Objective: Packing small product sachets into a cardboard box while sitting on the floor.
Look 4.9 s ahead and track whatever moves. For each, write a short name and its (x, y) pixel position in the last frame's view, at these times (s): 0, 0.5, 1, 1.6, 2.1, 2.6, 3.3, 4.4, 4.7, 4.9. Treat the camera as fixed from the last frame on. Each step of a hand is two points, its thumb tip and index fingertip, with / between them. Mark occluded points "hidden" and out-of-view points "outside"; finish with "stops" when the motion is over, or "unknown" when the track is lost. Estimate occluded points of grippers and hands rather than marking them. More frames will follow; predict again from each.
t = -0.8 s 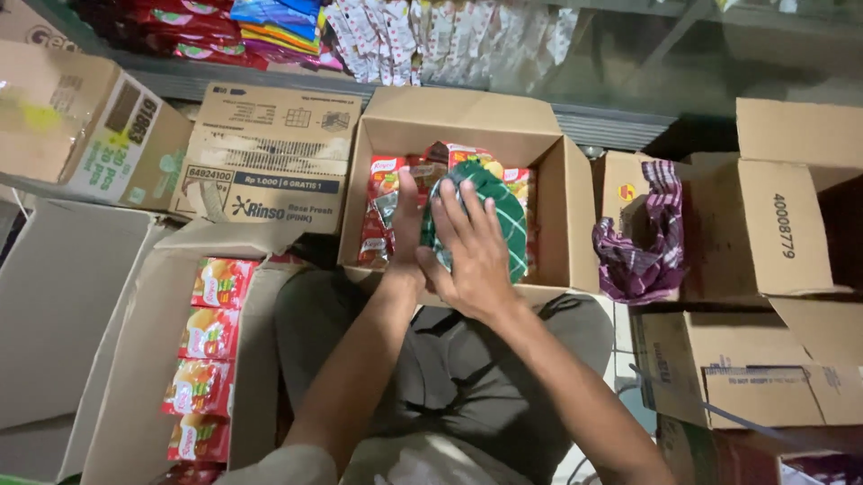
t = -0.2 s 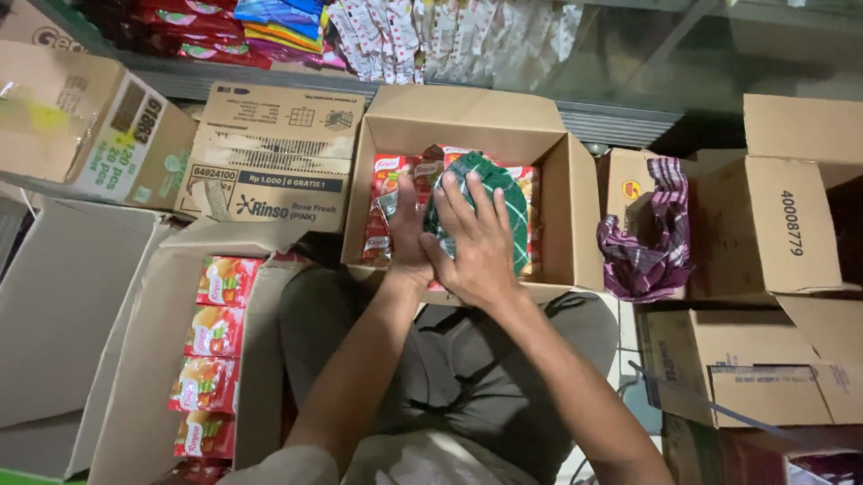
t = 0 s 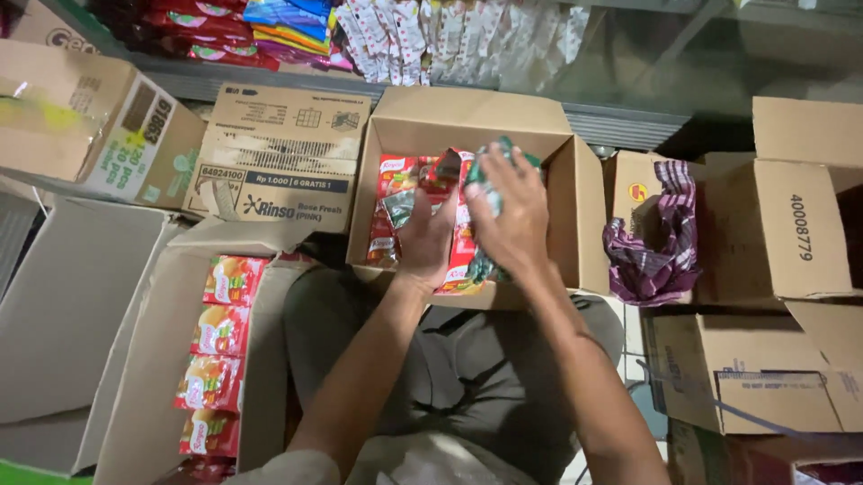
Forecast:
green checkered cloth: (499, 205) (531, 225) (505, 260) (561, 220) (538, 219) (490, 205) (498, 204) (464, 226) (477, 194) (467, 184)
folded strip of red Royco sachets: (460, 229) (482, 203) (450, 200) (444, 193) (452, 219) (429, 176) (436, 185) (452, 178) (460, 256) (461, 246)
left hand: (409, 193)/(481, 176) (437, 179)/(489, 153) (414, 142)/(451, 150) (412, 161)/(460, 149) (444, 202)/(448, 200) (451, 197)/(439, 177) (481, 211)/(455, 177) (426, 186)/(461, 186) (449, 204)/(472, 196) (454, 200)/(479, 196)
right hand: (468, 193)/(478, 161) (524, 171)/(526, 164) (472, 223)/(489, 193) (604, 165)/(621, 156) (628, 143)/(620, 129) (551, 140)/(547, 119) (511, 188)/(521, 189) (433, 257)/(440, 209) (452, 208)/(465, 162) (458, 187)/(471, 172)

